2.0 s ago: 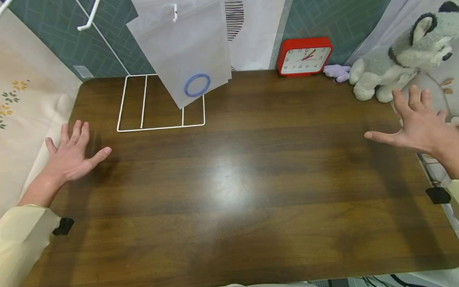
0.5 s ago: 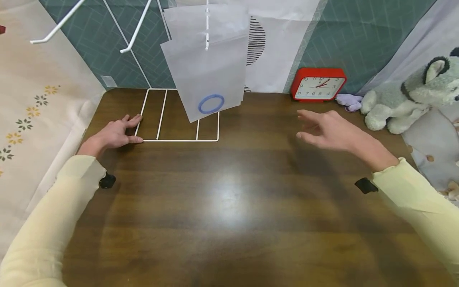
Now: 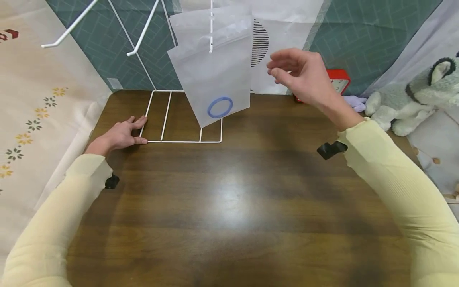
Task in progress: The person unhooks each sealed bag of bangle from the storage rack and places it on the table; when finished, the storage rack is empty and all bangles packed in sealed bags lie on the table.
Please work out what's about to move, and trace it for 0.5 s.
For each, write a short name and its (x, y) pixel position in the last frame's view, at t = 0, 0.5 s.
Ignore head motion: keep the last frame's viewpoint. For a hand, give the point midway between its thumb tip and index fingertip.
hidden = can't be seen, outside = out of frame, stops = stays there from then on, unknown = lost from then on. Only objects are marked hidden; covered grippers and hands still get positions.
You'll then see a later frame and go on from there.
right hand: (269, 67) (255, 37)

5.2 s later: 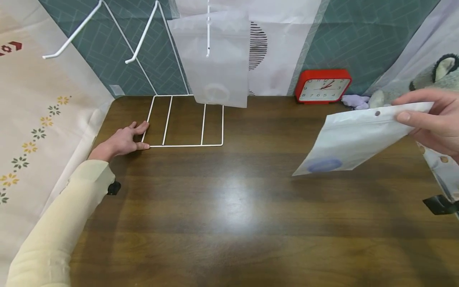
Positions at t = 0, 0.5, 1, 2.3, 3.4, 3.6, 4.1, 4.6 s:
sealed bag with blue bangle: hidden (364, 141) (344, 138) (337, 142) (337, 146) stops

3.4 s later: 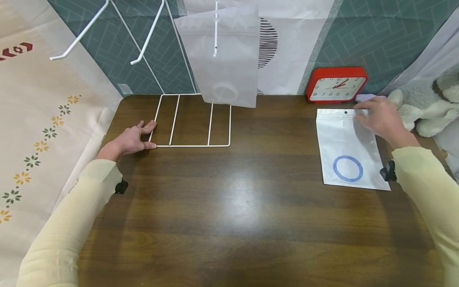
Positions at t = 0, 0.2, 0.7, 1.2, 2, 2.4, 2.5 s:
right hand: (356, 113) (357, 112) (361, 110) (380, 99) (335, 92) (299, 76) (294, 70)

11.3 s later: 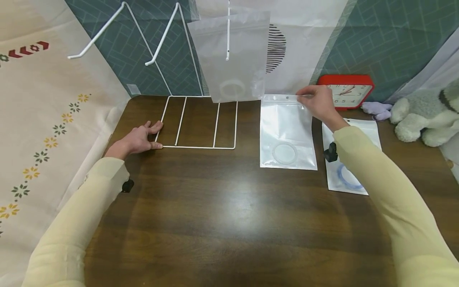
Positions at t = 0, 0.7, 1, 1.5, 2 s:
right hand: (297, 95) (294, 95) (295, 95) (300, 85) (280, 65)

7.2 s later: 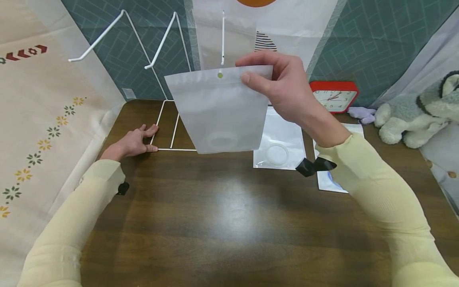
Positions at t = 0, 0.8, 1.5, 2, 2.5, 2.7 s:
sealed bag with grey bangle: hidden (219, 161) (219, 187) (221, 194) (222, 199) (221, 198)

